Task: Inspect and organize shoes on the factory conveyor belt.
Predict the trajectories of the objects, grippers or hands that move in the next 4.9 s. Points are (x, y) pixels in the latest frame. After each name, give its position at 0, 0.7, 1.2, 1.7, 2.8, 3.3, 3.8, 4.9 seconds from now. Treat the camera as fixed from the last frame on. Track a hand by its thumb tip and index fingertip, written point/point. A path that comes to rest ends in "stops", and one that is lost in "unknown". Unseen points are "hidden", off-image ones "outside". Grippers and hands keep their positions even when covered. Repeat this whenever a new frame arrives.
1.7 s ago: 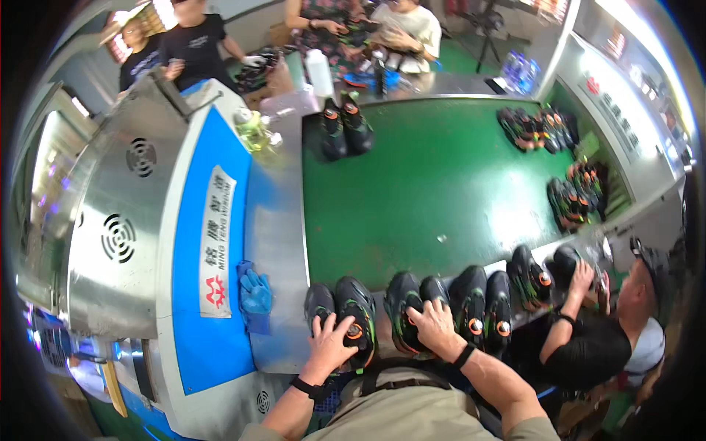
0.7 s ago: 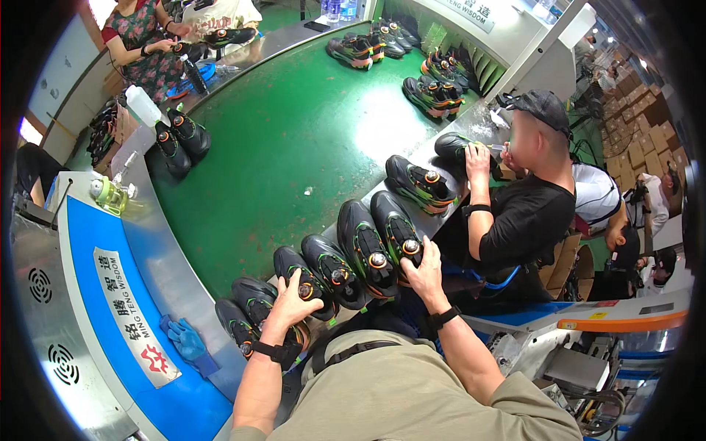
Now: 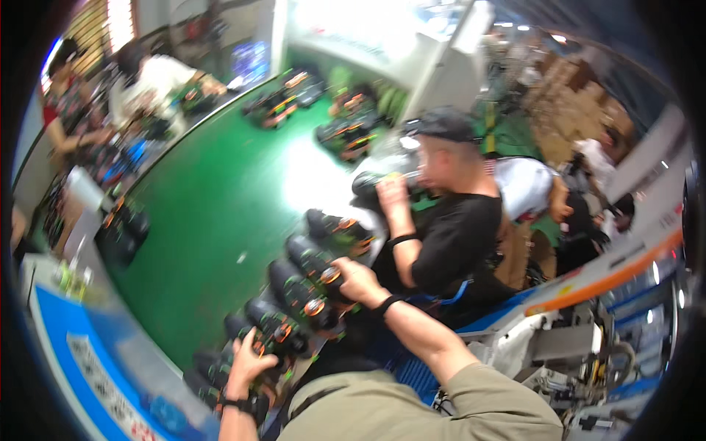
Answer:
left hand: (276, 361)/(254, 327) (235, 350)/(213, 322) (238, 340)/(219, 320) (237, 373)/(222, 368) (245, 370)/(214, 375) (248, 365)/(218, 372) (245, 362)/(215, 368) (235, 370)/(216, 373)
right hand: (346, 279)/(337, 263) (308, 333)/(299, 300) (317, 322)/(304, 298) (324, 317)/(313, 295) (326, 314)/(314, 291) (331, 309)/(319, 287) (325, 309)/(313, 286) (326, 316)/(311, 294)

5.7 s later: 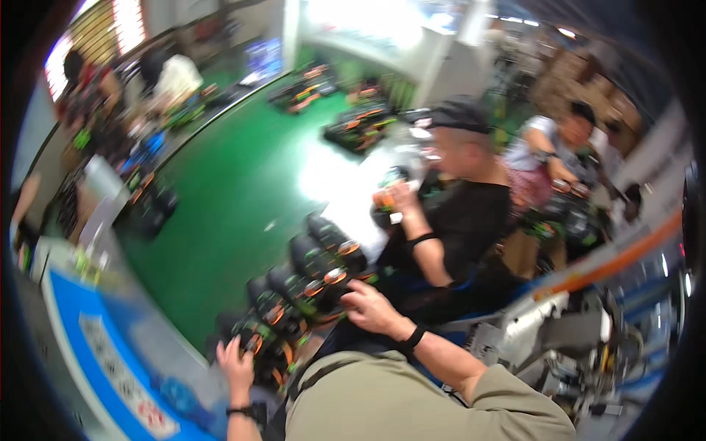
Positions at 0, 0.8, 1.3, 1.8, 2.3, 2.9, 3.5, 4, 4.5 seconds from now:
black sneaker with green and orange trim: hidden (521, 217) (502, 234) (418, 229) (238, 345) (251, 345) (272, 350) (301, 329) (287, 362)
black sneaker with green and orange trim: hidden (544, 240) (520, 257) (453, 286) (298, 341) (341, 317) (368, 262) (317, 267) (295, 303)
pair of black sneakers with orange dials: (248, 342) hidden hidden (259, 365) stops
left hand: (246, 355)/(237, 339) (489, 233)/(479, 221) (499, 243)/(493, 234) (388, 266)/(361, 227) (219, 370)/(206, 350) (212, 357)/(214, 339) (221, 338)/(229, 319) (247, 316)/(256, 298) (235, 347)/(248, 328)
right hand: (354, 308)/(348, 296) (560, 245)/(551, 239) (536, 269)/(541, 255) (462, 296)/(450, 266) (327, 344)/(291, 299) (387, 325)/(356, 288) (403, 285)/(399, 246) (353, 288)/(341, 254) (323, 325)/(309, 287)

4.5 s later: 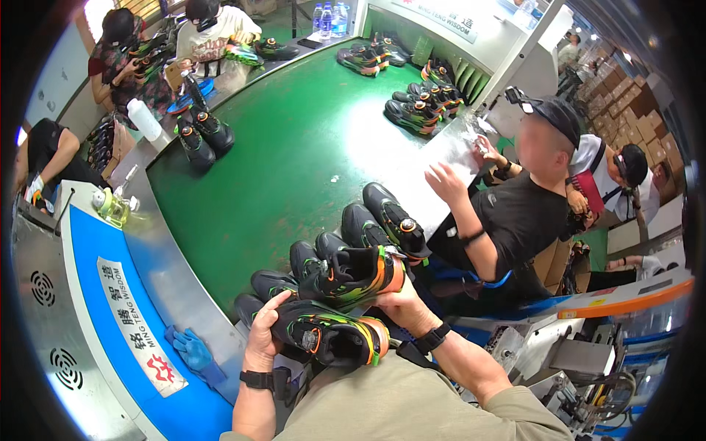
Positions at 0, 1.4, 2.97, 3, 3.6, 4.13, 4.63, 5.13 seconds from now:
black sneaker with green and orange trim: (329, 334) (317, 290) (362, 212) (365, 203) (416, 210) stops
black sneaker with green and orange trim: (353, 276) (405, 235) (404, 223) (404, 225) (390, 233) (392, 222) stops
left hand: (275, 310)/(290, 291) (266, 279)/(272, 263) (328, 195)/(333, 193) (325, 186)/(330, 185) (391, 195)/(397, 192) (359, 210)/(339, 195) (381, 233)/(374, 236) (553, 255)/(549, 216)
right hand: (379, 304)/(370, 261) (432, 271)/(432, 245) (410, 262)/(420, 238) (408, 265)/(418, 242) (403, 272)/(409, 252) (419, 289)/(423, 273) (551, 274)/(557, 262) (589, 269)/(577, 257)

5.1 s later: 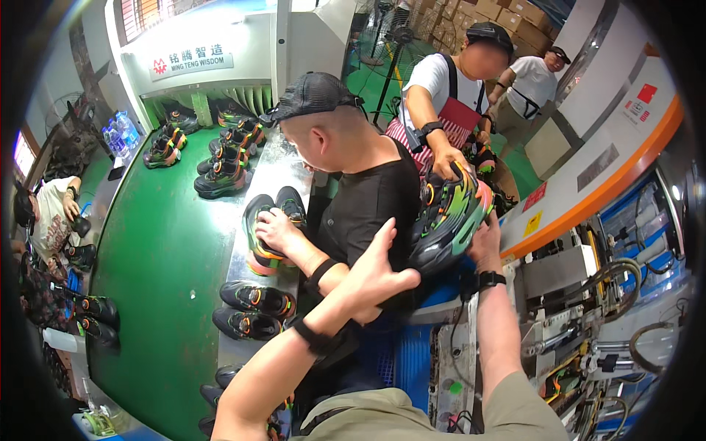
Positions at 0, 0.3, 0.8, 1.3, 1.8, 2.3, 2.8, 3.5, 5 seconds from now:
pair of black sneakers with orange dials: (450, 218) (449, 225) (475, 283) (325, 394) outside outside outside outside (255, 351)
left hand: (413, 279)/(388, 222) (447, 219)/(409, 175) (465, 308)/(442, 252) outside/(248, 410) outside outside outside/(253, 435) outside/(250, 422) outside
right hand: (493, 210)/(470, 206) (476, 194)/(466, 182) (466, 264)/(468, 242) (360, 358)/(318, 342) (298, 438)/(251, 424) outside (307, 432)/(287, 426) outside/(271, 434) (295, 361)/(289, 349)

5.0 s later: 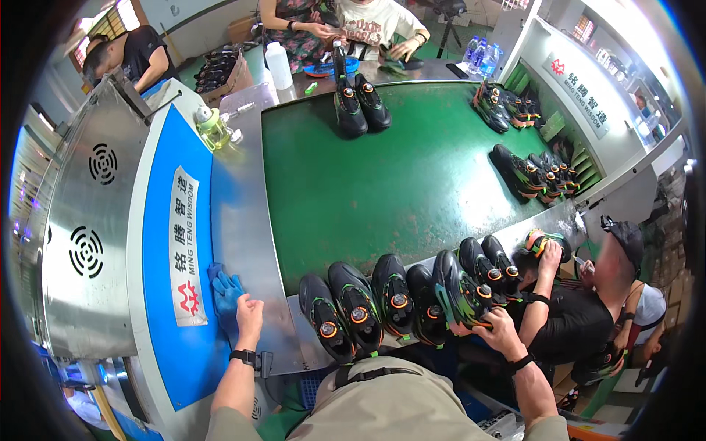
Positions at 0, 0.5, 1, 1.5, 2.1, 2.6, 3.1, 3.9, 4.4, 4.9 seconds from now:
pair of black sneakers with orange dials: (361, 107) (361, 107) (361, 107) (361, 107) (361, 107) (361, 107) (361, 107) (368, 102) (373, 102) (381, 101)
left hand: (260, 302)/(248, 295) (263, 281)/(246, 270) (302, 306)/(290, 288) (336, 331)/(321, 301) (309, 312)/(304, 296) (281, 244)/(267, 232) (271, 238)/(243, 226) (268, 246)/(243, 228) unknown
right hand: (475, 330)/(482, 320) (466, 345)/(471, 329) (463, 333)/(477, 325) (457, 320)/(475, 310) (503, 349)/(506, 343) (608, 378)/(606, 376) (435, 139)/(442, 130) (356, 128)/(373, 107) (363, 128)/(380, 106) (375, 128)/(391, 105)

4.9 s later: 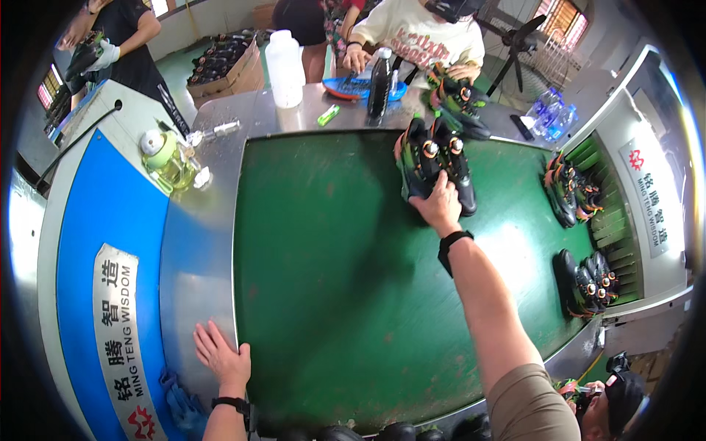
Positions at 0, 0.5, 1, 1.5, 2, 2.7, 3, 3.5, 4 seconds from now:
pair of black sneakers with orange dials: (434, 165) (437, 169) (459, 170) (519, 186) (536, 188) (543, 201) stops
right hand: (413, 201)/(443, 171) (415, 204)/(446, 174) (434, 202)/(465, 176) (502, 210)/(526, 193) (516, 220)/(528, 210) unknown

